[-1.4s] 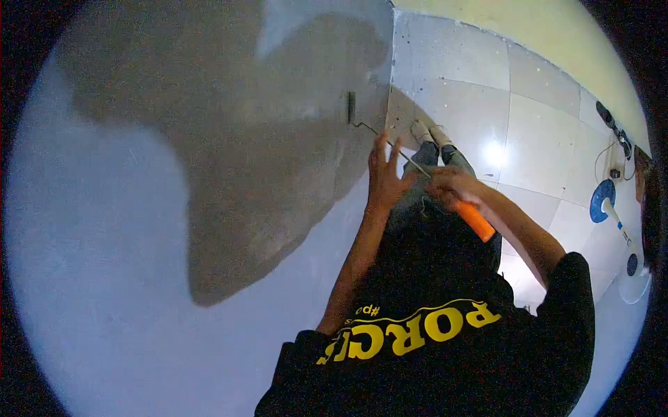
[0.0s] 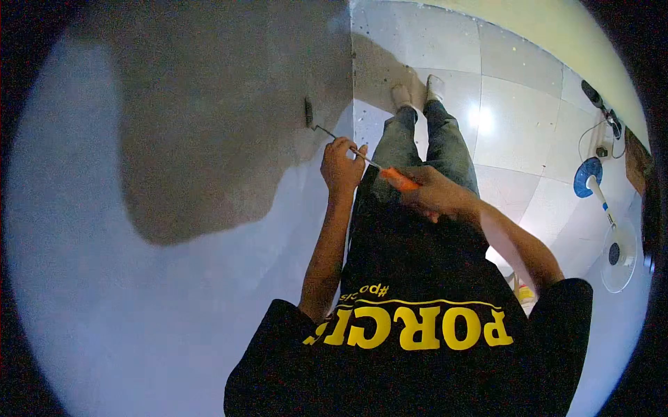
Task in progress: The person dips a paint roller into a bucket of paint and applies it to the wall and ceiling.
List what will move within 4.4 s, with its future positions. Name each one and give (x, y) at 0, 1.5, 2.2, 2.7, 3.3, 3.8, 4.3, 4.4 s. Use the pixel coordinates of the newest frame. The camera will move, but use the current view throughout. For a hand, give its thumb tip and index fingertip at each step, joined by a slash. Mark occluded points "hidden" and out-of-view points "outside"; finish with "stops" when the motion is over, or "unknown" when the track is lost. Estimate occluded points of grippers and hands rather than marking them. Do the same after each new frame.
paint roller with orange handle: (382, 170) (363, 201) (364, 195) (369, 148) (371, 143) (374, 163) (368, 158) (370, 167)
left hand: (363, 149)/(352, 151) (340, 183)/(336, 174) (344, 179)/(339, 169) (356, 140)/(352, 133) (371, 148)/(369, 137) (372, 170)/(370, 158) (368, 166)/(368, 157) (367, 175)/(368, 165)
right hand: (401, 198)/(388, 175) (384, 233)/(365, 199) (382, 236)/(370, 204) (370, 161)/(373, 163) (368, 152)/(368, 151) (372, 171)/(373, 174) (367, 160)/(367, 168) (371, 173)/(373, 180)

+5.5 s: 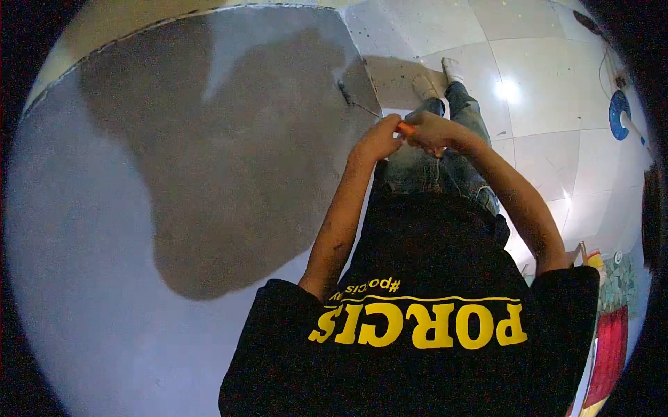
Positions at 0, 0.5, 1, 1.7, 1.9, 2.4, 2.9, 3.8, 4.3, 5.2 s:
paint roller with orange handle: (401, 127) (418, 142) (423, 154) (408, 148) (404, 156) (401, 173) (401, 190) (394, 107) (383, 107) (389, 107)
left hand: (402, 141)/(400, 126) (423, 158)/(417, 143) (423, 169)/(417, 154) (413, 162)/(405, 150) (407, 169)/(403, 158) (404, 184)/(401, 170) (405, 195)/(401, 180) (386, 95)/(373, 100) (374, 93)/(366, 101) (379, 92)/(373, 98)
right hand: (403, 137)/(409, 140) (439, 162)/(433, 154) (444, 181)/(426, 158) (427, 175)/(412, 159) (418, 188)/(406, 168) (422, 215)/(413, 195) (418, 232)/(410, 209) (400, 123)/(398, 120) (387, 113)/(398, 117) (385, 113)/(393, 118)

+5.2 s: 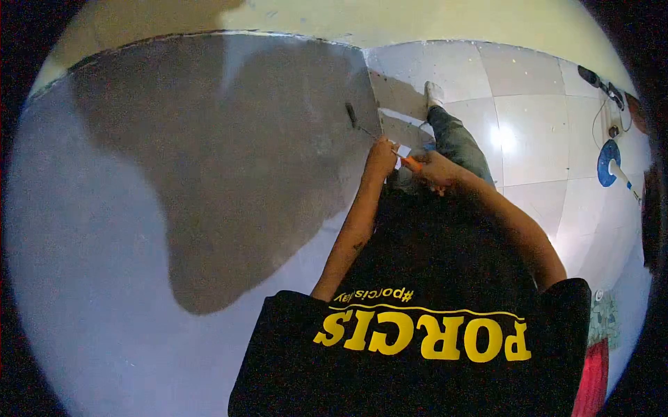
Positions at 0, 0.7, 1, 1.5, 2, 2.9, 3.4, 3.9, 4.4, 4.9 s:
paint roller with orange handle: (405, 161) (389, 137) (398, 156) (393, 146) (396, 139) (396, 146) (401, 160) (408, 166) (413, 181) (419, 205)
left hand: (396, 144)/(389, 148) (390, 138)/(383, 128) (396, 159)/(386, 156) (392, 148)/(385, 145) (396, 142)/(389, 141) (395, 146)/(390, 144) (395, 162)/(393, 159) (399, 166)/(396, 163) (407, 182)/(401, 176) (411, 205)/(404, 197)
right hand: (405, 169)/(409, 172) (383, 136)/(395, 149) (407, 169)/(414, 176) (390, 147)/(397, 160) (399, 142)/(411, 153) (398, 153)/(399, 158) (406, 169)/(416, 177) (411, 173)/(419, 181) (427, 197)/(430, 198) (441, 236)/(425, 215)

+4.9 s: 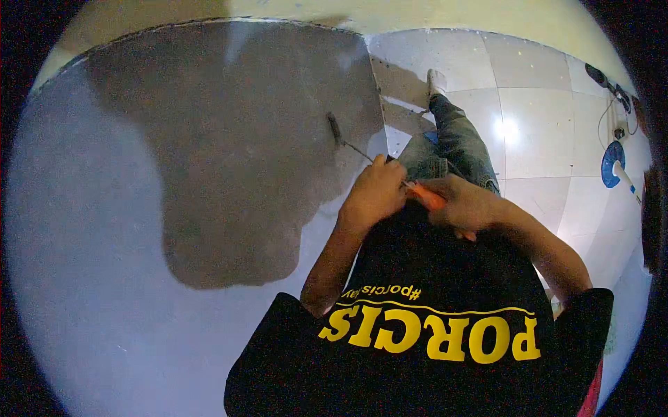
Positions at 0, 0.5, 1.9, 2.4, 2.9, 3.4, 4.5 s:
paint roller with orange handle: (410, 187) (398, 185) (404, 195) (426, 178) (386, 152) (411, 172) (405, 133)
left hand: (402, 187)/(396, 178) (390, 189)/(387, 178) (394, 165)/(388, 167) (407, 151)/(405, 150) (376, 121)/(367, 138) (394, 138)/(381, 153) (394, 125)/(387, 123)
right hand: (431, 218)/(415, 197) (414, 220)/(404, 200) (434, 244)/(414, 204) (460, 232)/(438, 193) (402, 186)/(390, 167) (438, 209)/(423, 185) (411, 143)/(413, 147)

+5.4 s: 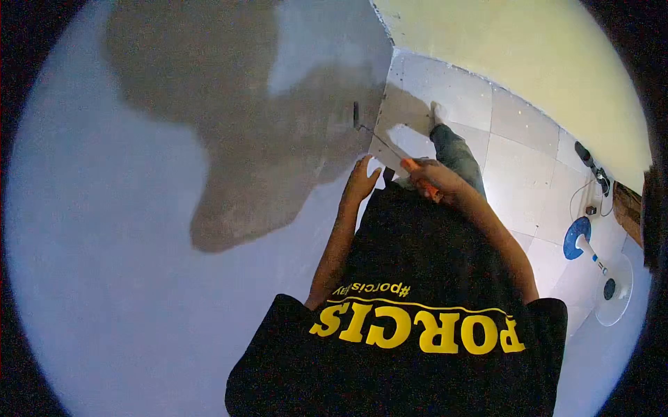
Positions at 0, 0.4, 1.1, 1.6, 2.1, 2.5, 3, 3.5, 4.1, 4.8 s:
paint roller with orange handle: (403, 160) (387, 181) (381, 169) (395, 173) (398, 173) (388, 187) (403, 185) (398, 174) (391, 166) (392, 168)
left hand: (380, 170)/(368, 156) (386, 162)/(368, 137) (381, 167)/(370, 164) (348, 216)/(345, 211) (342, 224)/(338, 213) (386, 179)/(382, 168) (401, 182)/(384, 178) (396, 170)/(383, 170) (391, 164)/(380, 163) (391, 164)/(379, 164)
right hand: (409, 177)/(404, 169) (392, 201)/(389, 198) (385, 193)/(382, 182) (401, 204)/(397, 184) (402, 177)/(398, 185) (398, 204)/(390, 189) (415, 183)/(415, 203) (407, 184)/(403, 185) (399, 172)/(394, 168) (400, 174)/(393, 169)

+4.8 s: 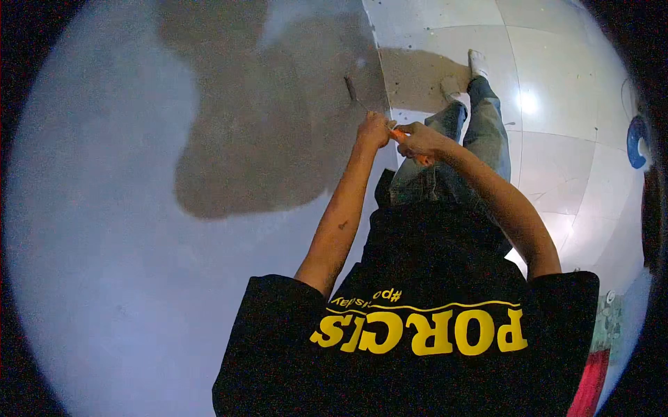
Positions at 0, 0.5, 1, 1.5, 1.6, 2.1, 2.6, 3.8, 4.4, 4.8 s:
paint roller with orange handle: (394, 132) (404, 148) (395, 134) (398, 128) (401, 118) (394, 151) (395, 177) (392, 220) stops
left hand: (393, 125)/(381, 127) (400, 140)/(384, 142) (393, 129)/(384, 129) (397, 122)/(389, 124) (400, 115)/(392, 115) (394, 140)/(384, 143) (389, 171)/(382, 166) (391, 211)/(384, 204) (391, 216)/(389, 209) (391, 222)/(390, 214)
right hand: (398, 147)/(391, 138) (428, 175)/(415, 160) (394, 141)/(405, 154) (392, 128)/(399, 144) (396, 121)/(407, 136) (403, 176)/(393, 156) (405, 210)/(398, 197) (411, 259)/(405, 242) (405, 255)/(401, 241) (404, 247)/(402, 242)

